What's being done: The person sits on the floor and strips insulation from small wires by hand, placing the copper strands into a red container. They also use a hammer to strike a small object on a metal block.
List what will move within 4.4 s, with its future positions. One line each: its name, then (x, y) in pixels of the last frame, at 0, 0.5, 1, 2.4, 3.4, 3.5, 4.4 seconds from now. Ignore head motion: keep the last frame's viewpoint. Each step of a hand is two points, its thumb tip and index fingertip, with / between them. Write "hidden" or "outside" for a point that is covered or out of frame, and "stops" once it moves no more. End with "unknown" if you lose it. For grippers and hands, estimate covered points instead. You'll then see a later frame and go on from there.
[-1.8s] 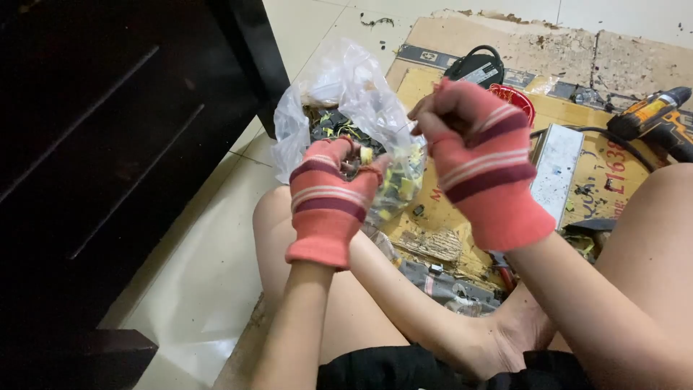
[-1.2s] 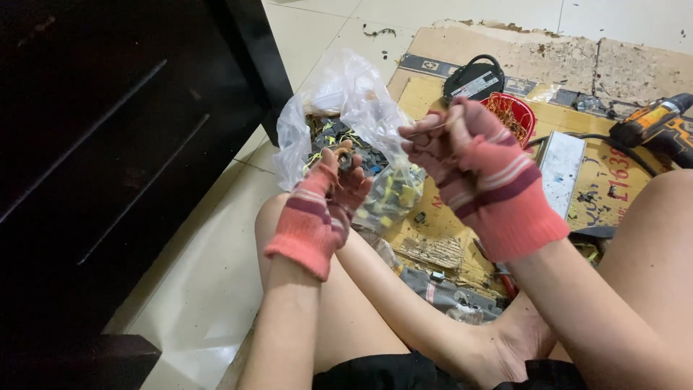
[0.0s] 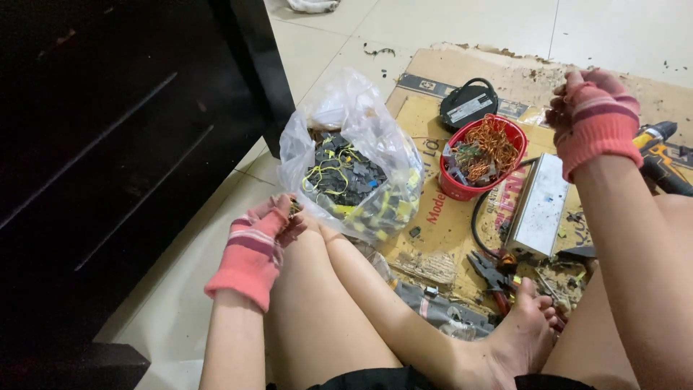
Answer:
small transformer coil with yellow tape: (292, 208) (304, 199) (342, 197) (410, 198) (346, 190) (345, 189) (395, 189)
thin copper wire strand: (561, 100) (550, 80) (499, 148) hidden hidden hidden hidden
left hand: (281, 200)/(288, 202) (296, 187)/(298, 189) (337, 186)/(340, 187) (411, 204)/(404, 185) (336, 191)/(340, 176) (348, 206)/(339, 179) (384, 190)/(393, 173)
right hand: (576, 72)/(581, 62) (576, 72)/(584, 89) (500, 151)/(493, 146) (430, 216)/(423, 229) (480, 167)/(470, 151) (480, 147)/(477, 135) (494, 145)/(489, 138)

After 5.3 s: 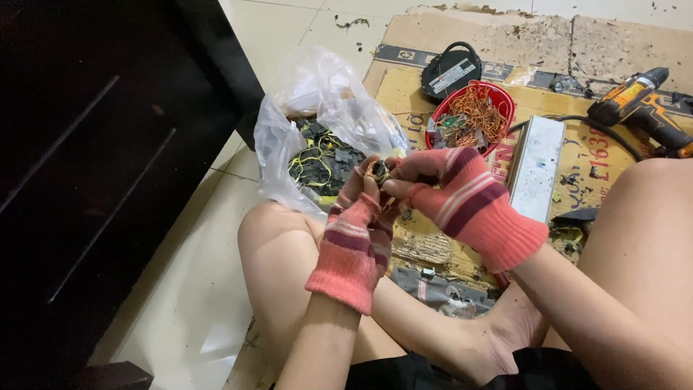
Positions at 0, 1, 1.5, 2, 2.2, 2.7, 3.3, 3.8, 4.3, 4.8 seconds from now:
small transformer coil with yellow tape: (379, 171) (325, 188) (313, 182) (348, 189) (364, 198) (368, 207) (342, 187) (332, 179) (340, 184) (333, 197)
strip of yellow tape: hidden hidden hidden hidden hidden (383, 162) (381, 167) (361, 164) (359, 171) (357, 188)
left hand: (366, 175)/(370, 156) (304, 181)/(321, 168) (319, 199)/(305, 164) (354, 203)/(356, 174) (367, 208)/(377, 176) (371, 212)/(383, 196) (339, 179)/(336, 179) (315, 177)/(329, 178) (317, 174)/(343, 183) (312, 177)/(332, 185)
right hand: (389, 184)/(388, 183) (383, 158)/(381, 159) (312, 183)/(307, 180) (360, 188)/(367, 190) (375, 175)/(385, 185) (388, 172)/(389, 186) (393, 185)/(392, 196) (406, 159)/(402, 159) (345, 185)/(351, 180) (362, 185)/(360, 180)

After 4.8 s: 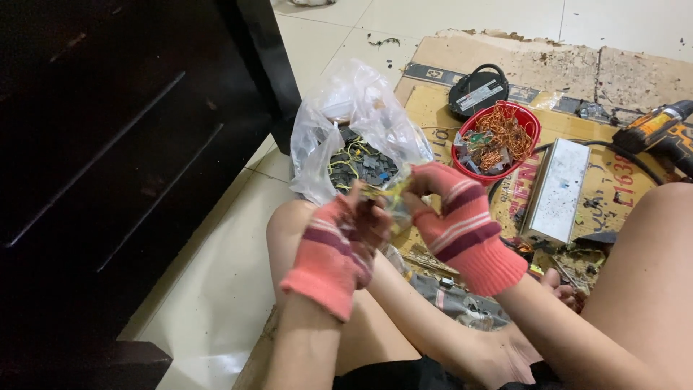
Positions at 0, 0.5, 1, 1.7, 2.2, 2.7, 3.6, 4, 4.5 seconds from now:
small transformer coil with yellow tape: (367, 200) (366, 197) (362, 201) (385, 216) (390, 209) hidden hidden hidden hidden
strip of yellow tape: (394, 193) (397, 180) (444, 169) (403, 195) (412, 183) (396, 191) (389, 198) (414, 169) hidden
left hand: (349, 179)/(367, 189) (349, 188)/(360, 197) (351, 182)/(354, 194) (384, 227)/(391, 213) (399, 204)/(405, 208) (383, 218)/(389, 218) (360, 206)/(365, 208) (312, 217)/(317, 221) (272, 208)/(280, 211)
right hand: (401, 190)/(399, 185) (388, 188)/(389, 184) (423, 169)/(422, 179) (406, 186)/(405, 195) (419, 193)/(411, 195) (410, 199)/(401, 176) (390, 220)/(388, 220) (423, 174)/(414, 173) (361, 153)/(354, 154)

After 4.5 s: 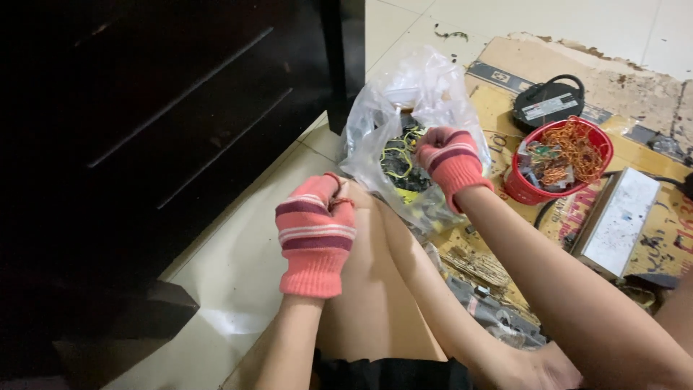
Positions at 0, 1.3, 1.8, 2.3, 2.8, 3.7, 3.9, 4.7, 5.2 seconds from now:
small transformer coil with yellow tape: hidden (430, 186) (466, 143) (481, 86) (513, 96) (467, 76) (495, 63) (512, 43) (467, 47)
thin copper wire strand: hidden (443, 161) (483, 126) (538, 78) (609, 110) (566, 143) (583, 142) (578, 152) (539, 129)
left hand: (343, 188)/(349, 193) (431, 192)/(432, 177) (462, 164)/(468, 147) (459, 97)/(480, 79) (489, 99)/(516, 101) (442, 80)/(479, 83) (472, 68)/(510, 67) (513, 36)/(520, 46) (476, 40)/(458, 51)
right hand: (425, 149)/(417, 148) (446, 137)/(433, 148) (544, 100)/(518, 117) (579, 50)/(539, 94) (629, 59)/(608, 91) (590, 80)/(570, 102) (614, 78)/(593, 99) (611, 85)/(603, 113) (552, 112)/(518, 132)

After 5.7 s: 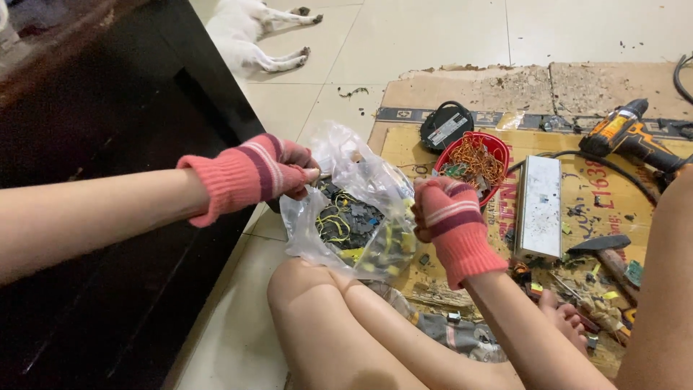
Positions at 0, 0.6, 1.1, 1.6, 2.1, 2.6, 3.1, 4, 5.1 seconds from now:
small transformer coil with yellow tape: (316, 177) (356, 184) (397, 193) (394, 187) (422, 179) (455, 170) (487, 184) (500, 183) (455, 209)
thin copper wire strand: (417, 192) (499, 137) hidden hidden hidden hidden hidden hidden hidden
left hand: (314, 175)/(304, 185) (356, 188)/(357, 193) (404, 198)/(404, 197) (398, 191)/(400, 183) (386, 156)/(390, 153) (456, 173)/(453, 160) (490, 192)/(485, 174) (504, 191)/(507, 180) (455, 225)/(462, 197)
right hand: (427, 188)/(420, 193) (515, 113)/(516, 104) (470, 167)/(462, 135) (461, 144)/(456, 130) (480, 101)/(477, 97) (494, 155)/(470, 169) (497, 185)/(495, 187) (500, 189)/(505, 190) (467, 233)/(449, 237)

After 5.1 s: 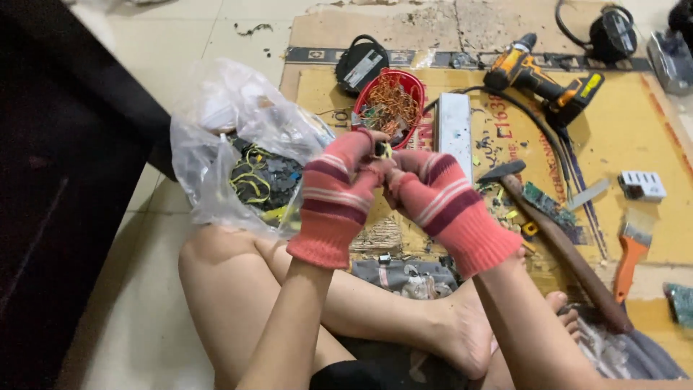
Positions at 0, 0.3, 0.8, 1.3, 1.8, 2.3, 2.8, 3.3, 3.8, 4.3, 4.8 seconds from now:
small transformer coil with yellow tape: (382, 151) (371, 178) (369, 199) (256, 181) (264, 183) (259, 204) (240, 212) (211, 218) (192, 221) (211, 211) (223, 218)
left hand: (382, 167)/(387, 137) (383, 189)/(381, 168) (375, 205)/(362, 185) (263, 191)/(257, 173) (271, 195)/(258, 173) (263, 219)/(262, 197) (245, 231)/(234, 200) (209, 226)/(202, 198) (194, 236)/(177, 211) (225, 228)/(206, 200) (250, 232)/(227, 203)
right hand: (394, 176)/(378, 181) (385, 194)/(369, 202) (381, 208)/(375, 215) (301, 185)/(303, 176) (262, 177)/(269, 183) (273, 201)/(280, 212) (251, 212)/(251, 210) (214, 223)/(215, 226) (273, 191)/(275, 193) (268, 196)/(237, 160) (247, 226)/(234, 223)

